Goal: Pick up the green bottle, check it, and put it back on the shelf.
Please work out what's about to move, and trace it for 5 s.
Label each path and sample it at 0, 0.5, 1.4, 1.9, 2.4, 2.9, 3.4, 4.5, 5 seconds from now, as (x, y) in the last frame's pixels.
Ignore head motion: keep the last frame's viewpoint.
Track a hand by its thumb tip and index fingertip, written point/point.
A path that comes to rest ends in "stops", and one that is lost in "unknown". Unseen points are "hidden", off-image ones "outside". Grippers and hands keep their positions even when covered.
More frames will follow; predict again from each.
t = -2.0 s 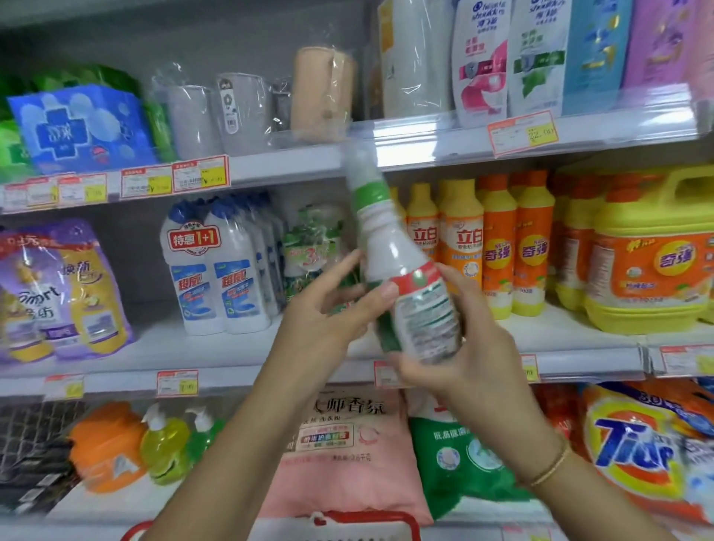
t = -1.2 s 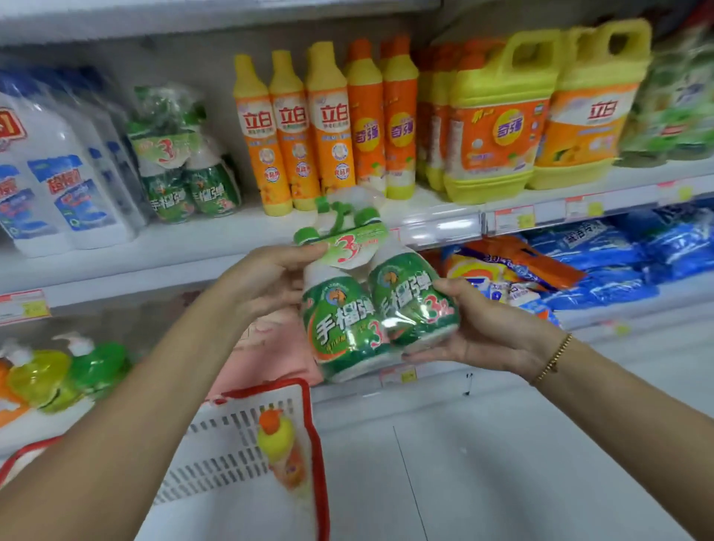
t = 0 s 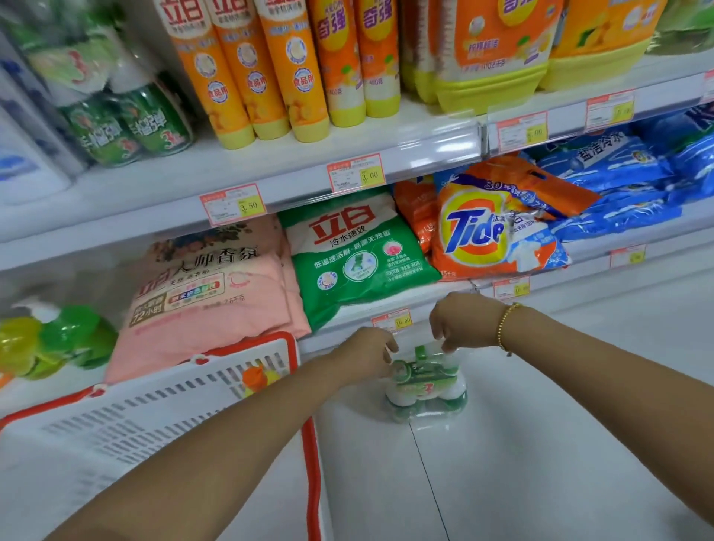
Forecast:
green spray bottle twin pack: (425, 382) hidden hidden hidden hidden hidden hidden (410, 390) (410, 390)
green spray bottle twin pack: (103, 91) (103, 91) (107, 91) (48, 30) (24, 10) outside outside (227, 144) (355, 260)
left hand: (392, 369)/(394, 357) (103, 126)/(99, 127) (116, 107)/(57, 73) (60, 108)/outside outside outside outside (54, 76)/(188, 128) (340, 262)/(330, 229)
right hand: (437, 344)/(432, 332) (183, 123)/(192, 117) (193, 142)/(207, 151) (178, 126)/(175, 52) (158, 200)/(60, 79) (92, 141)/outside outside (267, 49)/(247, 108) (417, 275)/(407, 257)

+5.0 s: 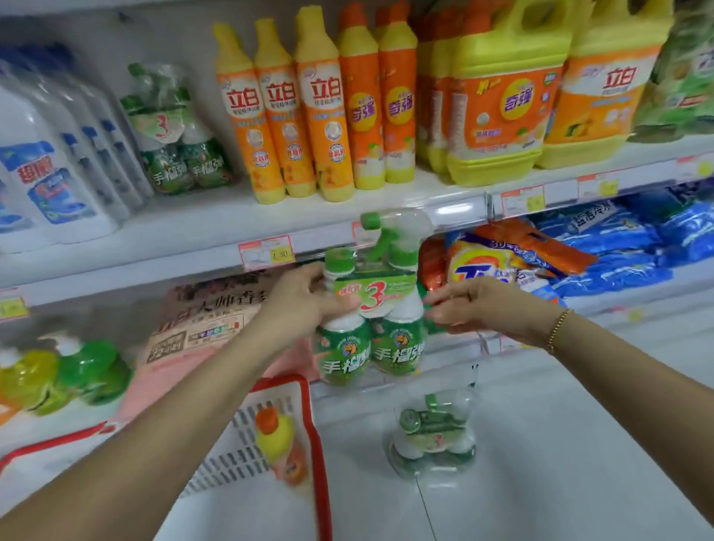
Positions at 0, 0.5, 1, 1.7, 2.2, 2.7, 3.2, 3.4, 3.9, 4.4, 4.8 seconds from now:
green spray bottle twin pack: (433, 437) (442, 435) (454, 442) hidden hidden hidden hidden hidden hidden hidden hidden
green spray bottle twin pack: (374, 307) (394, 389) (404, 430) hidden hidden hidden hidden hidden hidden hidden hidden
green spray bottle twin pack: (173, 136) (173, 136) (173, 136) (173, 136) (178, 137) (194, 143) (168, 161) (160, 136) (91, 84) (95, 45) (66, 99)
left hand: (363, 308)/(353, 278) (398, 388)/(384, 368) (407, 455)/(381, 422) (182, 180)/(174, 178) (179, 160)/(159, 147) (205, 170)/(181, 156) (151, 206)/(82, 136) (147, 197)/(65, 122) (66, 86)/(88, 91) (0, 101)/(76, 101) (60, 117)/(67, 99)
right hand: (431, 323)/(421, 306) (457, 399)/(432, 391) (474, 401)/(447, 395) (252, 198)/(274, 199) (252, 201)/(274, 219) (250, 196)/(270, 212) (201, 199)/(205, 137) (194, 186)/(210, 119) (180, 212)/(126, 116) (128, 99)/(162, 61) (84, 143)/(153, 53)

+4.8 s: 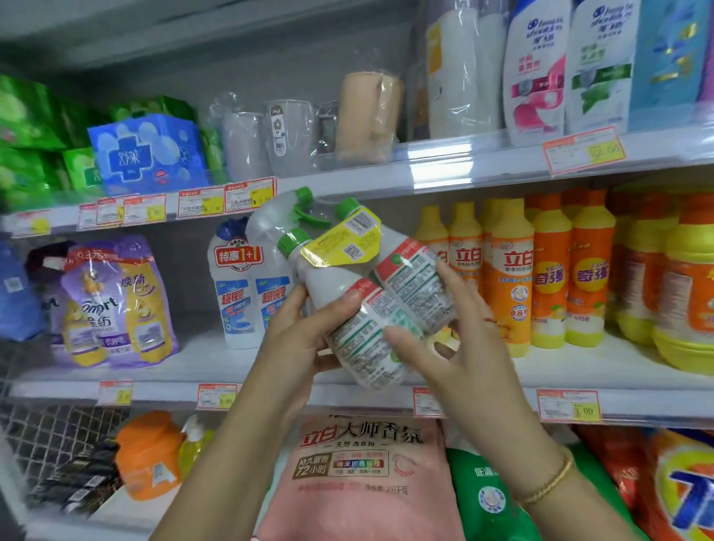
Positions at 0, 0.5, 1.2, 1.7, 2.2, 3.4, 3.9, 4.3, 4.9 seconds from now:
green spray bottle twin pack: hidden hidden hidden hidden hidden hidden outside outside (650, 483)
green spray bottle twin pack: (359, 284) (421, 278) (397, 351) (370, 316) (368, 288) (364, 271) (367, 277) stops
left hand: (364, 304)/(353, 280) (370, 273)/(361, 268) (333, 346)/(369, 350) (361, 336)/(355, 340) (371, 308)/(349, 300) (366, 289)/(360, 296) outside outside outside/(551, 446)
right hand: (385, 331)/(429, 260) (407, 386)/(439, 291) (474, 332)/(401, 365) (430, 323)/(415, 317) (432, 342)/(448, 362) (431, 343)/(441, 353) outside/(613, 526) outside (647, 412)/(617, 357)

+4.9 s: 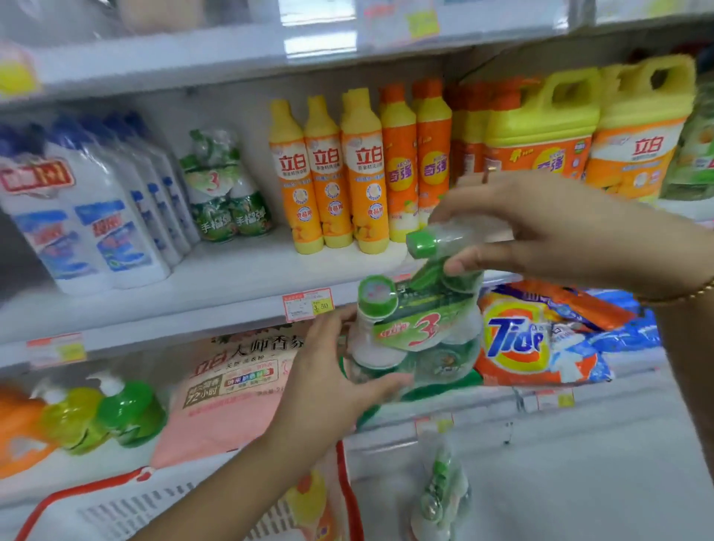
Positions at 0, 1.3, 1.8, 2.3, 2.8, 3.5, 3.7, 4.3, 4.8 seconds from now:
green spray bottle twin pack: (422, 318) (223, 206) (224, 206) (217, 205) (217, 205) (217, 205) (217, 205) hidden hidden
green spray bottle twin pack: (441, 496) hidden hidden hidden (433, 492) (449, 419) (391, 337) (194, 212) (207, 216)
left hand: (418, 382)/(377, 315) (215, 226)/(195, 204) (206, 225)/(189, 204) (207, 220)/(210, 235) (428, 501)/(418, 477) (431, 459)/(413, 413) (396, 408)/(358, 328) (197, 256)/(169, 212) (207, 249)/(186, 221)
right hand: (426, 265)/(418, 227) (241, 270)/(268, 263) (253, 259)/(264, 253) (253, 237)/(273, 254) (462, 428)/(427, 404) (434, 382)/(420, 352) (389, 288)/(382, 254) (229, 219)/(256, 194) (235, 264)/(253, 227)

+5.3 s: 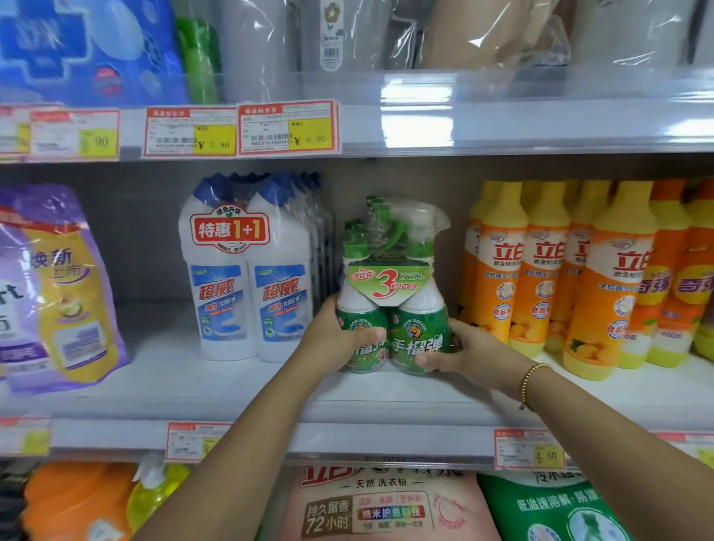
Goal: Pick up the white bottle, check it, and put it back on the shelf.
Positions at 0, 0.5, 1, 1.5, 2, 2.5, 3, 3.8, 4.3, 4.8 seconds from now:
green spray bottle twin pack: (390, 296) (410, 293) stops
white bottle twin pack with blue caps: (245, 268) (250, 271) (249, 284) (225, 346) (256, 228) (272, 204) (221, 280) (169, 193) (196, 407) (413, 453)
left hand: (385, 335)/(360, 300) (230, 282)/(214, 265) (232, 323)/(210, 289) (184, 433)/(154, 372) (304, 359)/(227, 270) unknown
right hand: (410, 359)/(416, 336) (432, 358)/(447, 369) (439, 356)/(446, 352) (342, 410)/(377, 330) outside/(397, 290) outside/(568, 244) (451, 331)/(375, 262) outside/(275, 453) (533, 533)/outside outside

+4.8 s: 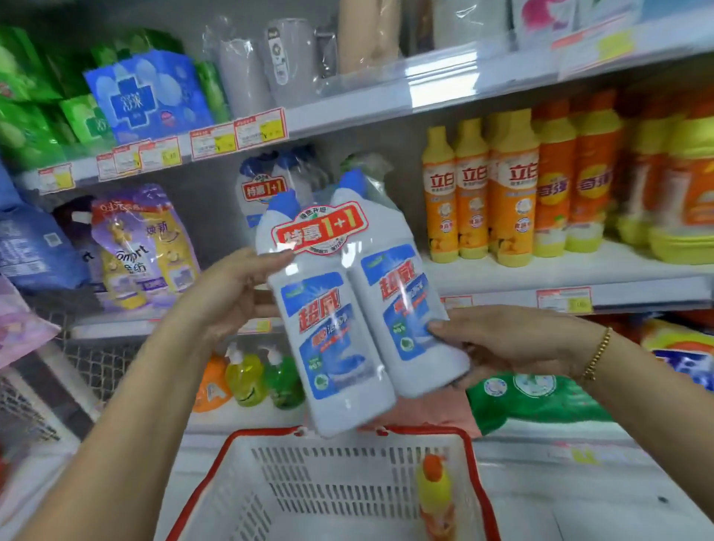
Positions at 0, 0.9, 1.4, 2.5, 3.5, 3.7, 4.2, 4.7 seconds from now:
white bottle twin pack with blue caps: (355, 303) (611, 493) (593, 496) hidden hidden hidden hidden hidden
white bottle twin pack with blue caps: (271, 192) (271, 192) (271, 192) (280, 213) (218, 203) (209, 188) (195, 172) (207, 224)
left hand: (300, 265)/(302, 254) (587, 500)/(575, 459) (548, 465)/(544, 453) (272, 214)/(264, 210) (224, 246)/(204, 221) (205, 224)/(207, 208) (224, 191)/(214, 155) (170, 241)/(189, 205)
right hand: (427, 327)/(410, 344) (673, 486)/(664, 456) (633, 490)/(637, 473) (319, 278)/(337, 288) (244, 334)/(247, 254) (269, 288)/(233, 260) (287, 266)/(271, 199) (301, 252)/(293, 219)

